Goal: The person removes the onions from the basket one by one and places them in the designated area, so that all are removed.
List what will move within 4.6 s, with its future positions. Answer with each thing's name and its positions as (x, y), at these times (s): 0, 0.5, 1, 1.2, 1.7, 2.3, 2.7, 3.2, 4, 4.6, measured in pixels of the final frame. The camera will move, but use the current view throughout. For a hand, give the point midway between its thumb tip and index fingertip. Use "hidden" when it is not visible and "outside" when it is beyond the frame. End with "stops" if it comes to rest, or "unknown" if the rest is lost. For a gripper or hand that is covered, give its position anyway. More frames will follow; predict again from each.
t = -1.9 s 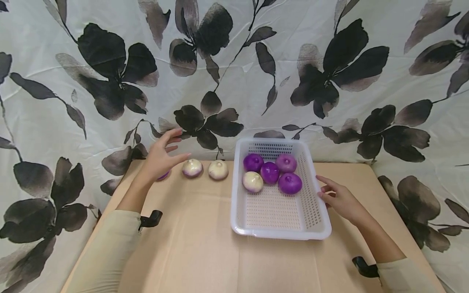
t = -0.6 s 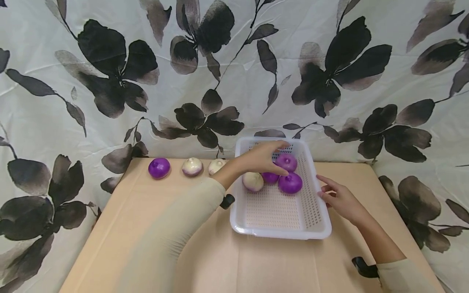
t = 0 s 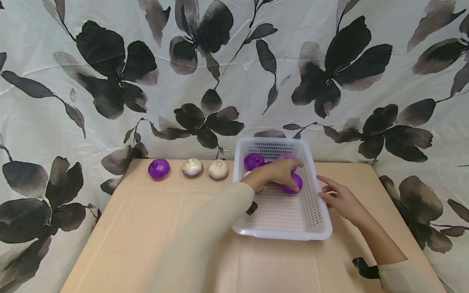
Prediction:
large purple onion: (292, 184) (292, 184) (292, 187) (292, 188) (292, 191) (292, 192) (289, 187) (281, 171) (229, 164) (213, 179)
left hand: (299, 178) (295, 181) (294, 184) (295, 186) (297, 189) (297, 192) (295, 184) (287, 170) (231, 160) (212, 175)

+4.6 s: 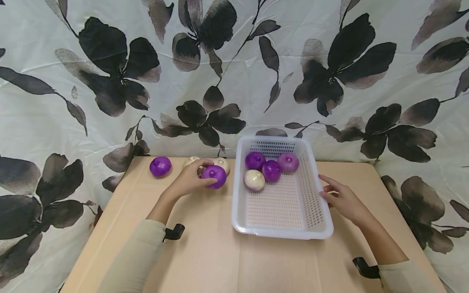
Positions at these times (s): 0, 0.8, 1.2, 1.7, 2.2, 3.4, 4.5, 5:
large purple onion: (214, 177) (214, 187) stops
left hand: (213, 173) (213, 182) (213, 182) (212, 181) (209, 178) (254, 168) (261, 180) (259, 181)

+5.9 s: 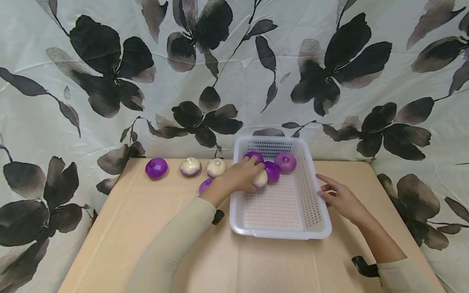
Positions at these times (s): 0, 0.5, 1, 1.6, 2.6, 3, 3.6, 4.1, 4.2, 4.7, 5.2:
white onion with purple streaks: (258, 177) (257, 173) (240, 167) (203, 167) (178, 187) stops
left hand: (260, 180) (259, 176) (241, 169) (203, 168) (174, 189) (177, 190) (177, 187) (177, 182) (177, 180) (192, 166) (228, 161)

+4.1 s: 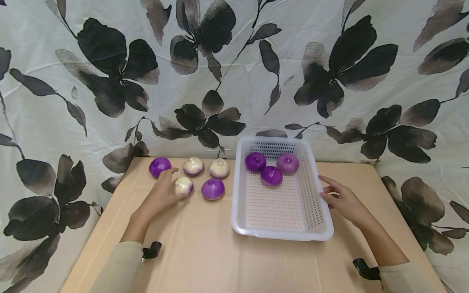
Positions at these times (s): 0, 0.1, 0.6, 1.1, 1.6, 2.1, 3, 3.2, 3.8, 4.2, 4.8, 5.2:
dark purple onion: (272, 177) (272, 177) (272, 177) (272, 177) (272, 177) (272, 177) (273, 176) (273, 175) (275, 178) (275, 178) (280, 173) (278, 167)
left hand: (180, 182) (180, 180) (195, 167) (230, 162) (259, 158) (277, 165) (277, 172) (275, 172) (277, 176) (277, 176) (283, 172) (280, 166)

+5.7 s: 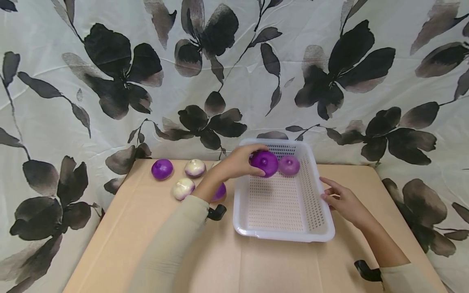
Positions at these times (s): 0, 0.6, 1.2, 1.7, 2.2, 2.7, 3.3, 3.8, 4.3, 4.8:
dark purple onion: (264, 164) (225, 164) (183, 172) (163, 180) (155, 188) (154, 190) stops
left hand: (266, 162) (225, 162) (180, 170) (159, 177) (150, 186) (149, 188) (148, 188) (148, 187) (147, 184) (152, 174)

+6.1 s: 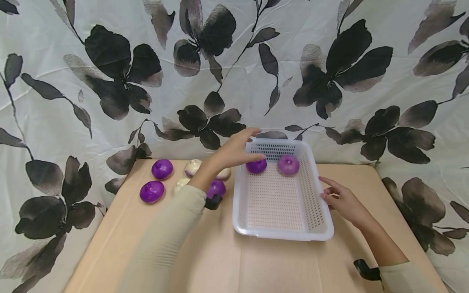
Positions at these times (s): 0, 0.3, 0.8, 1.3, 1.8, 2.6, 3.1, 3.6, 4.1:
light purple onion: (288, 165) (288, 165) (288, 165) (290, 165) (291, 165) (291, 163) (291, 153) (274, 148) (255, 158)
left hand: (262, 143) (282, 147) (287, 155) (288, 161) (288, 163) (289, 159) (289, 150) (273, 146) (253, 155)

